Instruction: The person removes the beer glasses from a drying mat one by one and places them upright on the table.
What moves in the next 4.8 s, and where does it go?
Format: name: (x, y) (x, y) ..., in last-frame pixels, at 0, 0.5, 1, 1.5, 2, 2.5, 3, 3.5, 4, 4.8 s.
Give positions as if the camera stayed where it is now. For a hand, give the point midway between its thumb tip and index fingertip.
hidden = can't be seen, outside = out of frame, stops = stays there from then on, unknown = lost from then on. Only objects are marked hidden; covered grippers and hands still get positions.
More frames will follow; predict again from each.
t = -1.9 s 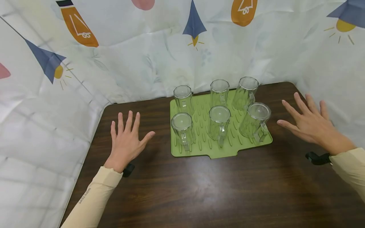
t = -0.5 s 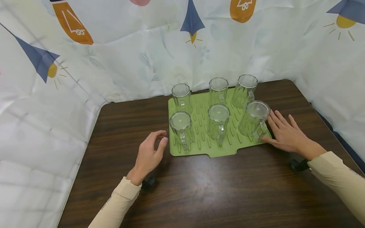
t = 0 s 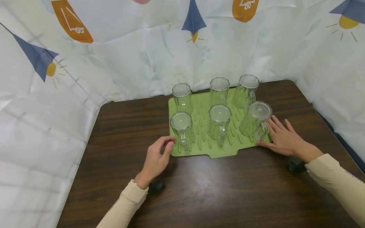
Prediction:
clear glass beer mug: (183, 128) (183, 128) (183, 128) (183, 128) (183, 129) (182, 128) (180, 127) (178, 124) (176, 121) (171, 114)
left hand: (168, 142) (176, 145) (181, 146) (182, 144) (182, 145) (177, 146) (174, 144) (172, 141) (170, 138) (165, 133)

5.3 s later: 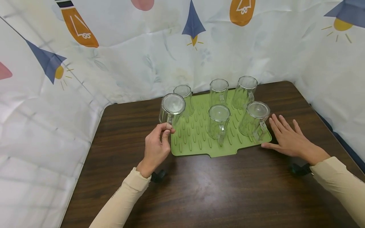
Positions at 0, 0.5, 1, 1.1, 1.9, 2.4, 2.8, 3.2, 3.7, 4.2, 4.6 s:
clear glass beer mug: (171, 111) (171, 108) (172, 107) (175, 109) (184, 110) (189, 109) (193, 109) (194, 108) (192, 110) (192, 108) (195, 105)
left hand: (165, 129) (163, 128) (162, 127) (163, 129) (178, 129) (185, 129) (190, 130) (191, 130) (191, 131) (188, 130) (176, 127)
right hand: (262, 131) (277, 120) (289, 99) (289, 96) (263, 88) (227, 96) (210, 101) (205, 107) (202, 110) (203, 107) (206, 103)

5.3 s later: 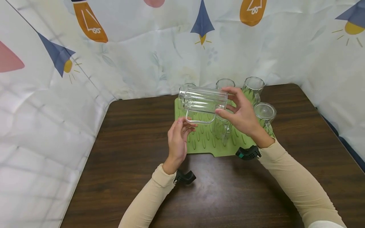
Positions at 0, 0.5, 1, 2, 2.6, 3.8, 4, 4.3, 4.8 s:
clear glass beer mug: (204, 100) (203, 100) (202, 102) (199, 104) (188, 101) (161, 92) (157, 93) stops
left hand: (180, 120) (181, 115) (180, 114) (178, 117) (171, 116) (153, 107) stops
right hand: (215, 100) (215, 101) (213, 102) (214, 100) (239, 88) (288, 97) (291, 105) (285, 118) (272, 130)

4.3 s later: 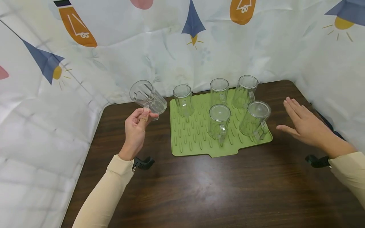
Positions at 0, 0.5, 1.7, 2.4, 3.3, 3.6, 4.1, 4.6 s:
clear glass beer mug: (148, 98) (149, 97) (154, 96) stops
left hand: (143, 111) (143, 110) (149, 105) (150, 105) (150, 102) (147, 102) (134, 100) (138, 98)
right hand: (279, 115) (267, 127) (258, 134) (258, 133) unknown

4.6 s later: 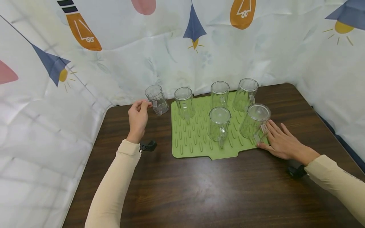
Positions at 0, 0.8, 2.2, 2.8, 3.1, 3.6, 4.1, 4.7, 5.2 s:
left hand: (140, 100) (164, 107) (211, 138) (218, 141) (220, 141) (221, 139) (221, 140) (216, 141) (212, 139)

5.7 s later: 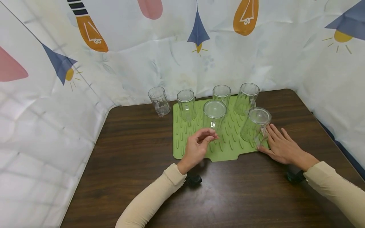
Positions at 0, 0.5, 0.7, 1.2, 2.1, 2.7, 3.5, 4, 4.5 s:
clear glass beer mug: (214, 118) (211, 113) (210, 112) (211, 109) (204, 108) (199, 107) (201, 107) (201, 110) (202, 111)
left hand: (211, 136) (206, 132) (205, 130) (204, 129) (192, 127) (188, 127) (195, 123) (198, 127) (200, 130)
right hand: (258, 139) (258, 139) (258, 139) (258, 139) (264, 132) (276, 98) (249, 94) (225, 100) (213, 106)

